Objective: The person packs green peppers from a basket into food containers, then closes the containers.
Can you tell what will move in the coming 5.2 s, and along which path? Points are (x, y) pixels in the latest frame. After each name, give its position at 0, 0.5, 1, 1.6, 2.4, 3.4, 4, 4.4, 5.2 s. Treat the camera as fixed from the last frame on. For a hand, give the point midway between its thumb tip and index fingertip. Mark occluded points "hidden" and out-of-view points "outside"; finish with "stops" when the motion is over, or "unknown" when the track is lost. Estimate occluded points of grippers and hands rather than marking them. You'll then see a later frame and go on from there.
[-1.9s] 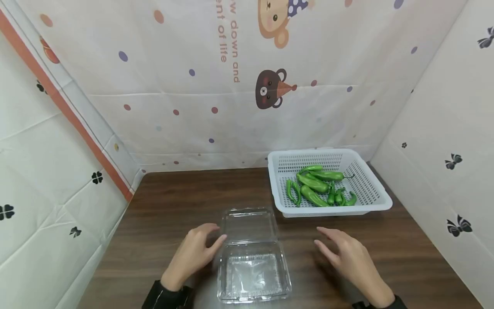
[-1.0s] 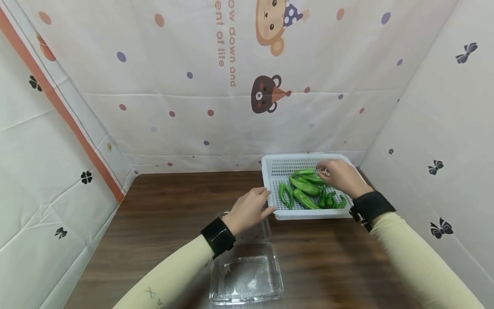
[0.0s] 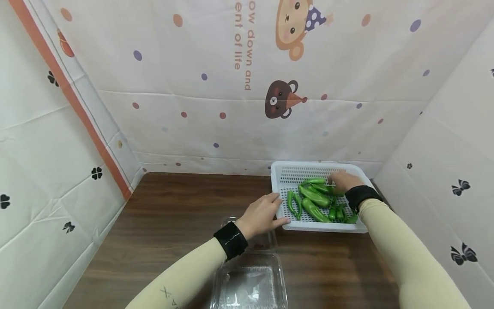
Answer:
large green pepper: (325, 189) (323, 188) (323, 188) (333, 182) (316, 181) (305, 196) (298, 204) (294, 205) (286, 212)
left hand: (289, 215) (289, 215) (288, 213) (289, 210) (279, 211) (278, 217) (272, 221) (268, 222) (264, 230)
right hand: (335, 191) (333, 192) (334, 192) (340, 186) (321, 185) (308, 200) (301, 206) (297, 208) (289, 216)

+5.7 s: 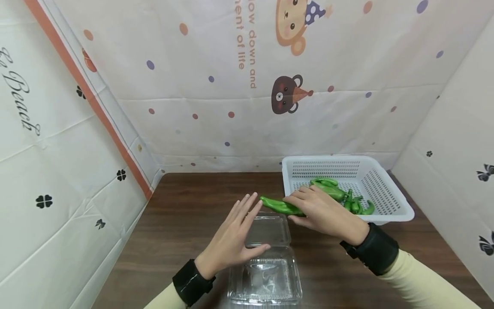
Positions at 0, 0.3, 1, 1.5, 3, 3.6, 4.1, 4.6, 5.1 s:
large green pepper: (283, 207) (280, 213) (272, 225) (268, 232) (259, 252) (259, 254) stops
right hand: (289, 213) (286, 218) (277, 230) (272, 238) (263, 258) (266, 262) (266, 263) stops

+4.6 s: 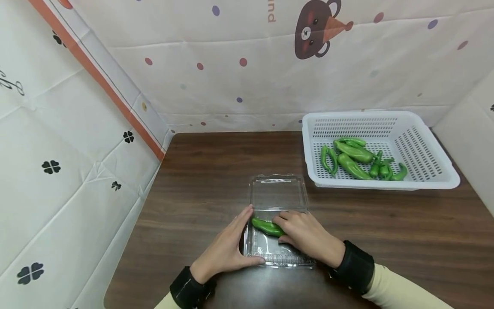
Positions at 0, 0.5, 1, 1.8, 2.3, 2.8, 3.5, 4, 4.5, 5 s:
pair of slim green peppers: (329, 159) (329, 159) (329, 159) (329, 159) (329, 159) (329, 159) (329, 159) (327, 171) (323, 174) (322, 170)
left hand: (260, 235) (260, 235) (260, 238) (262, 221) (283, 200) (308, 182) (317, 172) stops
right hand: (277, 235) (277, 234) (276, 236) (285, 217) (313, 156) (319, 150) (325, 156) (324, 157) (322, 163) (324, 162)

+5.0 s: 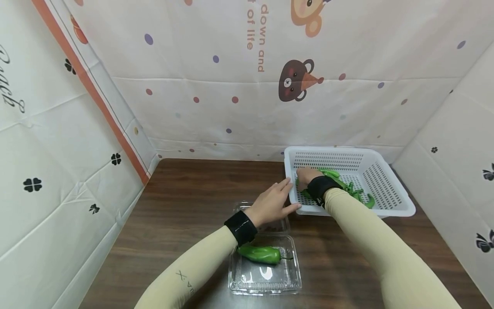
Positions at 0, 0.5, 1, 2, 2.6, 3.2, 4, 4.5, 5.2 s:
pair of slim green peppers: (304, 192) (305, 190) (309, 186) (316, 182) (317, 186) (313, 196) (300, 207) (297, 219) (288, 223)
left hand: (299, 195) (299, 195) (300, 196) (300, 200) (296, 196) (289, 202) (278, 212) (272, 226) (249, 256)
right hand: (304, 187) (305, 187) (307, 186) (307, 180) (306, 181) (299, 189) (291, 201) (284, 213) (276, 224)

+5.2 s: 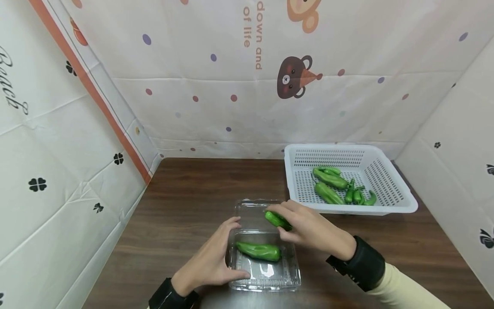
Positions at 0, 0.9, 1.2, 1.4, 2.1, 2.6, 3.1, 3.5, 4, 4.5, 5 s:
pair of slim green peppers: (279, 221) (265, 236) (261, 241) (257, 247) (244, 257) (247, 258) (246, 260) (246, 260) (247, 260) (258, 268) (258, 268)
left hand: (248, 253) (243, 262) (242, 262) (241, 261) (241, 259) (241, 259) (242, 259) (242, 259) (243, 259) (254, 240) (277, 209)
right hand: (275, 221) (261, 237) (256, 242) (253, 248) (244, 257) (245, 259) (248, 263) (248, 265) (249, 265) (269, 231) (290, 193)

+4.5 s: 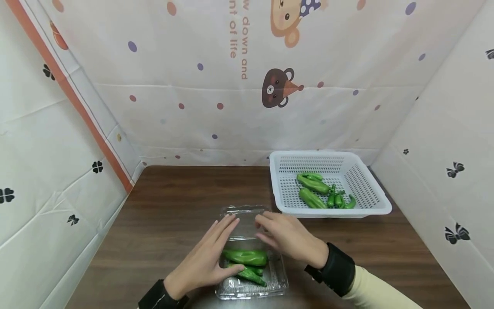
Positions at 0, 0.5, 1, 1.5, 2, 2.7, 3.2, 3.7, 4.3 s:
left hand: (242, 246) (265, 214) (278, 199) (282, 195) (284, 196) stops
right hand: (257, 236) (276, 198) (291, 178) (305, 172) (314, 173) (322, 182) stops

